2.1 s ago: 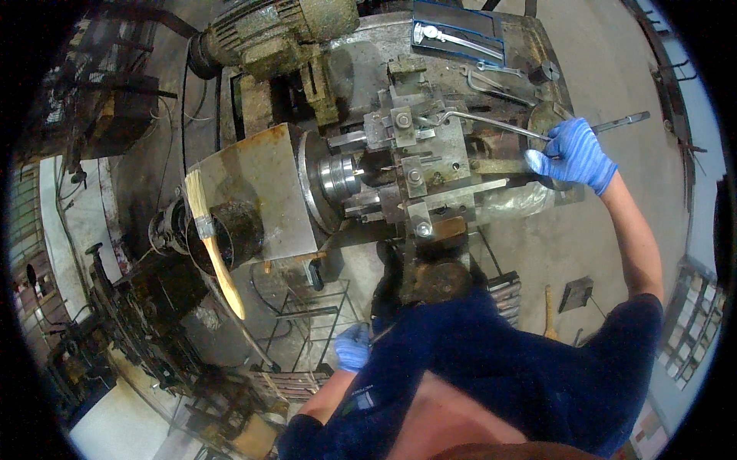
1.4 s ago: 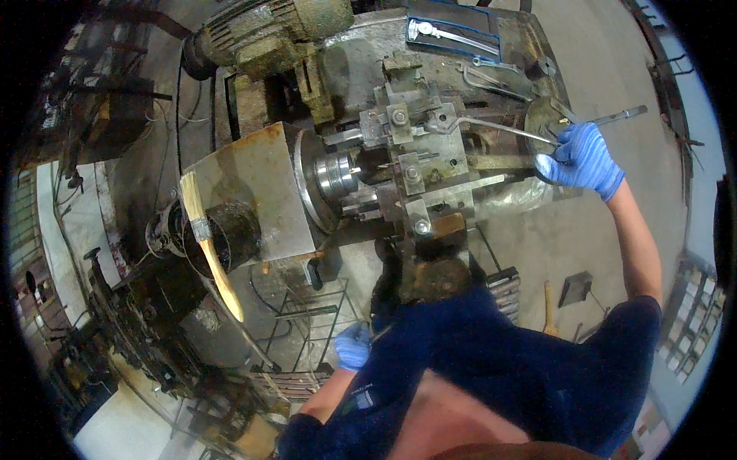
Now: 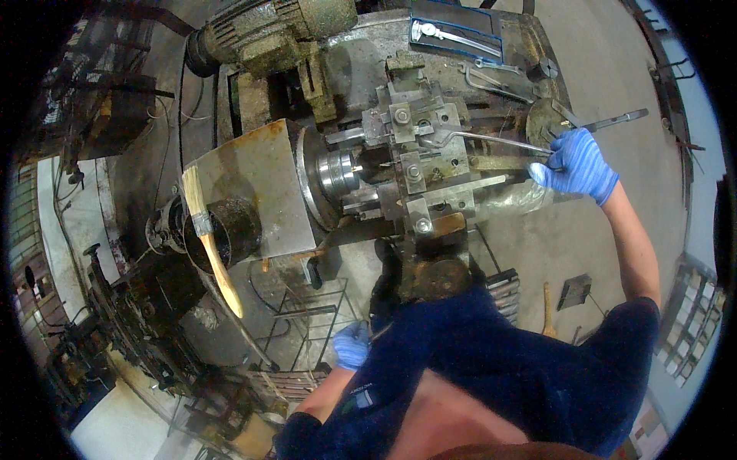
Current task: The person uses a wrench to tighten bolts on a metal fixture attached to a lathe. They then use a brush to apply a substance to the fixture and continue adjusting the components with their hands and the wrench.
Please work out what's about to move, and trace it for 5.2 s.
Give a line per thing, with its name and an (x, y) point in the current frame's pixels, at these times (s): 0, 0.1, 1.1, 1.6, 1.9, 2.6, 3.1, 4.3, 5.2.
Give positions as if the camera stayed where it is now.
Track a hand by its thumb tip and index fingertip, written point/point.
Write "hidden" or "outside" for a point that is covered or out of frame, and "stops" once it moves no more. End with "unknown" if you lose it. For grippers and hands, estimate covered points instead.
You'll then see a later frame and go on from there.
long offset ring wrench: (500, 140) (499, 140) (469, 76) (488, 137) (479, 157) (483, 108) (486, 122) (489, 115) (471, 81)
round steel lever with disc hub: (381, 331) (381, 331) (387, 320) (390, 315) (388, 311) (390, 316) (385, 315) (382, 310) (376, 310)
left hand: (365, 324)/(360, 324) (365, 324)/(362, 324) (368, 322)/(363, 321) (355, 322)/(358, 323) (354, 317)/(358, 315) (355, 320)/(360, 329) (351, 317)/(355, 319) (344, 318)/(350, 318) (339, 318)/(347, 321)
right hand: (535, 171)/(568, 170) (538, 171)/(570, 172) (504, 76)/(527, 61) (510, 166)/(542, 172) (491, 187)/(525, 193) (522, 127)/(552, 126) (511, 140)/(544, 148) (518, 140)/(554, 137) (522, 101)/(541, 86)

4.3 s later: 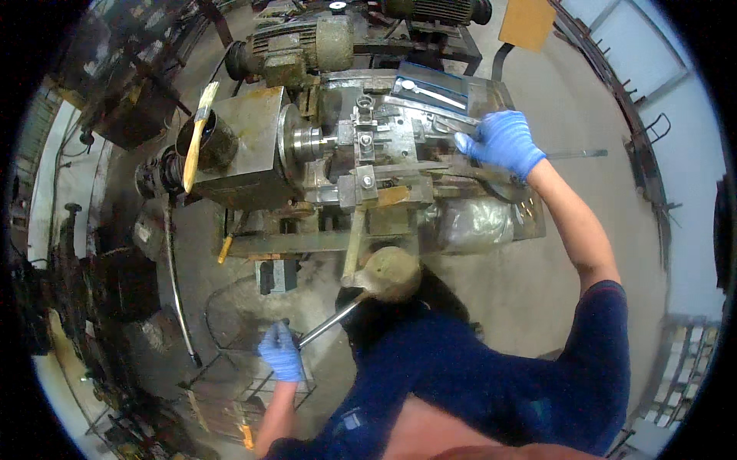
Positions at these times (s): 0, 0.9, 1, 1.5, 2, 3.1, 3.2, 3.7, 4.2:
long offset ring wrench: (431, 109) (418, 96) (424, 96) (421, 95) (418, 103) (516, 117) (511, 119) (497, 105) (497, 105)
round steel lever with disc hub: (325, 325) (319, 328) (318, 327) (319, 327) (317, 325) (293, 354) (291, 356) (291, 346) (311, 329)
steel tool slide with bolted clamps: (388, 147) (388, 147) (388, 147) (388, 147) (388, 147) (377, 156) (376, 157) (373, 162) (384, 149)
left hand: (282, 323)/(289, 327) (278, 324)/(285, 332) (277, 324)/(284, 332) (276, 323)/(284, 334) (277, 322)/(283, 334) (267, 339)/(272, 341) (266, 343)/(271, 345) (265, 340)/(268, 342) (279, 328)/(286, 337)
right hand: (460, 138)/(495, 140) (466, 116)/(484, 106) (471, 116)/(488, 107) (467, 113)/(481, 104) (449, 115)/(473, 115) (515, 128)/(527, 136) (510, 131)/(523, 136) (549, 144)/(557, 153) (561, 162)/(565, 148)

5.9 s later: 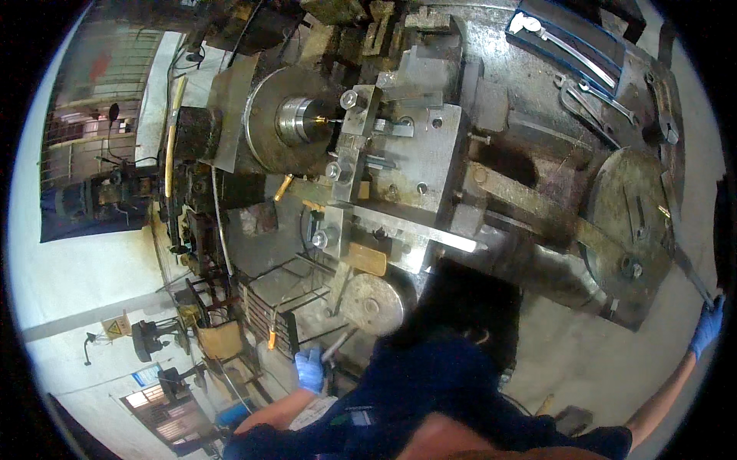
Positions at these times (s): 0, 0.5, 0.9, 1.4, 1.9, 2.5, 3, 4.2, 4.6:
long flat lever on crank disc: hidden (699, 295) (699, 300) (698, 306) (695, 313) (694, 315) (695, 322) (703, 291) (706, 279)
steel tool slide with bolted clamps: (397, 172) (398, 159) (395, 173) (392, 145) (395, 146) (406, 137) (414, 131) (432, 138) (421, 141)

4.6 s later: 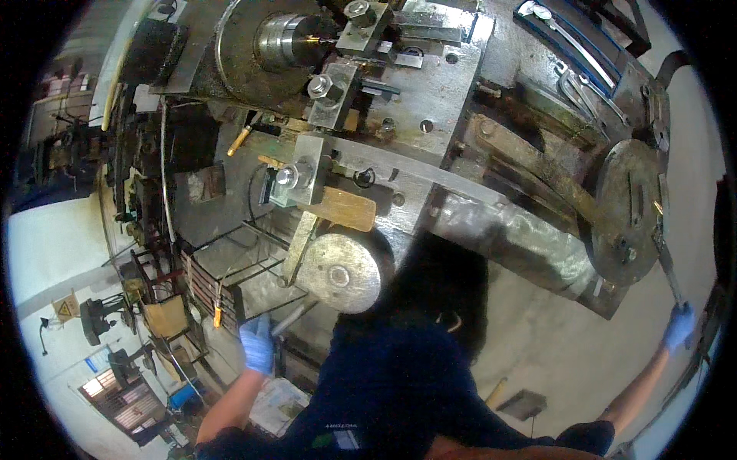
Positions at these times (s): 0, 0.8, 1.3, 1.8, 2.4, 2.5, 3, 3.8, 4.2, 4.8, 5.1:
round steel lever with disc hub: (288, 321) (283, 320) (279, 319) (279, 319) (286, 316) (287, 317) (277, 310) (303, 322) (317, 298) (320, 301) (325, 297)
long flat lever on crank disc: (673, 279) (656, 318) (653, 320) (654, 316) (667, 289) (670, 279) (682, 222) (704, 251) stops
steel tool slide with bolted clamps: (394, 107) (382, 100) (368, 102) (371, 101) (385, 102) (387, 105) (353, 122) (378, 137) (406, 104) (412, 95) (413, 96)
left hand: (266, 314)/(274, 329) (259, 316)/(267, 325) (259, 315)/(268, 328) (260, 314)/(269, 328) (264, 313)/(273, 324) (265, 316)/(274, 327) (262, 323)/(260, 308) (290, 323)/(298, 334) (304, 309)/(311, 305) (317, 324)/(310, 300) (336, 316)/(331, 295)
right hand: (679, 308)/(687, 307) (651, 341)/(654, 351) (649, 344)/(651, 354) (650, 342)/(652, 353) (673, 318)/(678, 320) (681, 305)/(685, 307) (697, 232)/(701, 233) (650, 90)/(640, 92) unknown

